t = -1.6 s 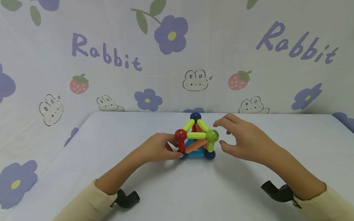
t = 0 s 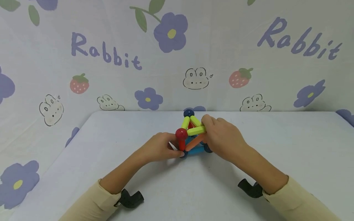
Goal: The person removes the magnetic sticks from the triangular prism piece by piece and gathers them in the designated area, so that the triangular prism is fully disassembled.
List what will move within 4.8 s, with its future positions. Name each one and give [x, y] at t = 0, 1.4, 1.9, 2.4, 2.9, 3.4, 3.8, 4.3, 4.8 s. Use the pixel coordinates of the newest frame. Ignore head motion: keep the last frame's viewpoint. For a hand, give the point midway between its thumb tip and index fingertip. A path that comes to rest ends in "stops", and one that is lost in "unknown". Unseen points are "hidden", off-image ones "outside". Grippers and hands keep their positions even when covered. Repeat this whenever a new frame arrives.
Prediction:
green magnetic ball: hidden [226, 112] [219, 112] [217, 113] stops
right hand: [205, 131] [220, 113] [216, 112] [216, 114] [215, 114] [216, 114] [221, 113] [217, 135] [211, 142]

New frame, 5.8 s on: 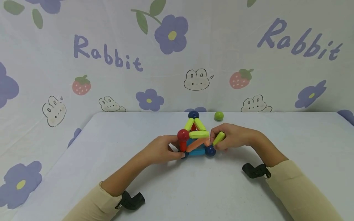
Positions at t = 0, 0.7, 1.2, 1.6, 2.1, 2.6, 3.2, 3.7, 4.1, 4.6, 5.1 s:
short yellow-green magnetic stick: [219, 139] [223, 124] [229, 124] stops
right hand: [214, 143] [221, 130] [228, 125] [230, 124] [231, 122] [232, 122] [228, 115] [195, 134] stops

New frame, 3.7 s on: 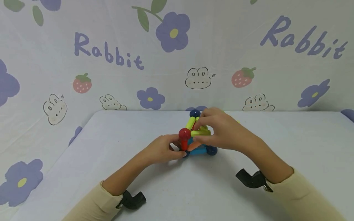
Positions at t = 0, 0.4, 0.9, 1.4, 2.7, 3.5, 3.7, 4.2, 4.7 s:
short yellow-green magnetic stick: [200, 133] [199, 133] [199, 133] [199, 133] [218, 126] [231, 122] [235, 122] [232, 128] [233, 131]
right hand: [197, 133] [193, 133] [194, 134] [195, 133] [211, 128] [222, 124] [226, 126] [227, 130] [231, 128]

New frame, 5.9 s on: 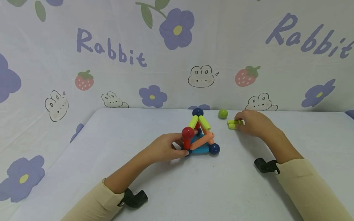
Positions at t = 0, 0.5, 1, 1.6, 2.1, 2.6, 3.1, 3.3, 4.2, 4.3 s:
short yellow-green magnetic stick: [205, 123] [205, 123] [209, 119] [212, 117] [224, 120] [233, 132] [234, 133] [234, 132] [234, 130] [237, 130]
right hand: [233, 124] [214, 117] [208, 119] [212, 117] [223, 120] [232, 130] [234, 131] [233, 130] [232, 127] [229, 126]

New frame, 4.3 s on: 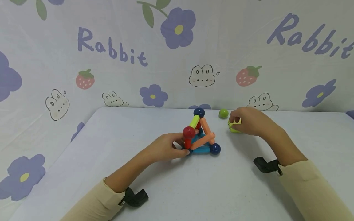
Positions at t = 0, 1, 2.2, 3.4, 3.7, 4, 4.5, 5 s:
long orange magnetic stick: [202, 141] [202, 146] [241, 134] [267, 124] stops
right hand: [229, 126] [204, 146] [239, 132] [265, 124] [259, 123] [238, 119] [203, 119] [205, 117]

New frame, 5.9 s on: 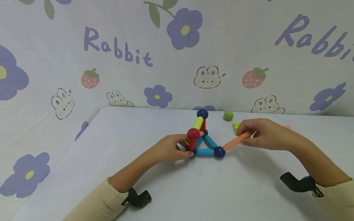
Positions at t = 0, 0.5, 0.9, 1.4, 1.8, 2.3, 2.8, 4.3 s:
long orange magnetic stick: [287, 128] [287, 128] [287, 128] [287, 128] [287, 128] [287, 128] [276, 127] [274, 127]
long orange magnetic stick: [236, 141] [239, 151] [239, 153] [249, 146] [269, 145] [274, 135] [275, 132] [274, 131]
right hand: [237, 138] [236, 149] [232, 151] [249, 145] [267, 143] [275, 134] [272, 128] [275, 127]

